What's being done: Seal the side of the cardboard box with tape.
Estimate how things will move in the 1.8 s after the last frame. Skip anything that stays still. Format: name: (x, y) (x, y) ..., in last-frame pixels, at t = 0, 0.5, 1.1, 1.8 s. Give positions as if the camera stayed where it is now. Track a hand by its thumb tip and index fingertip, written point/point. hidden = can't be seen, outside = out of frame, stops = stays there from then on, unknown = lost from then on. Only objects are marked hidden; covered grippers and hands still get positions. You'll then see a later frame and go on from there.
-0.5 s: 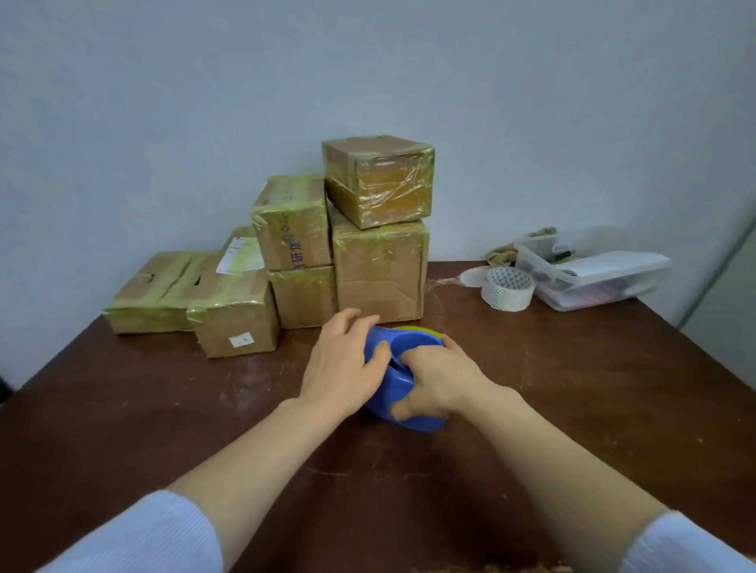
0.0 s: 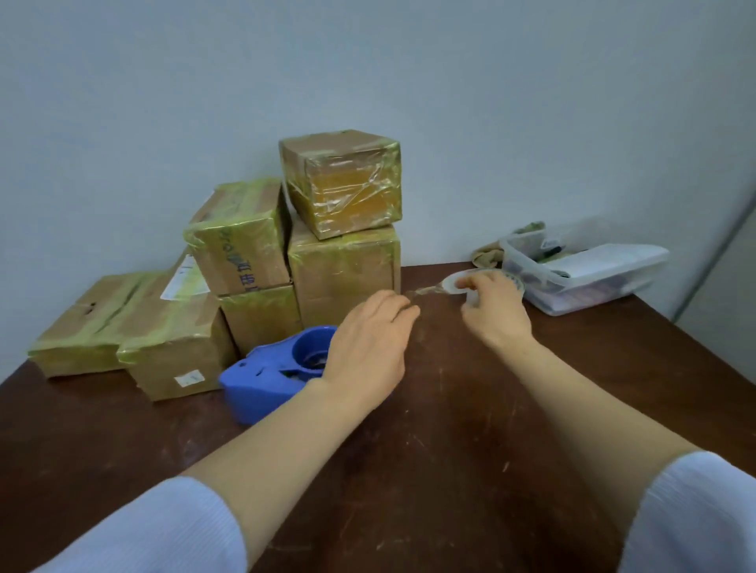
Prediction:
white, nearly empty tape roll: (501, 286) (506, 309) (703, 247) (630, 255)
left hand: (382, 344)/(405, 310) (449, 332)/(456, 261) (581, 371)/(553, 299) (580, 240)/(592, 237)
right hand: (470, 298)/(459, 279) (489, 321)/(493, 332) (726, 237)/(714, 237) (576, 289)/(592, 240)

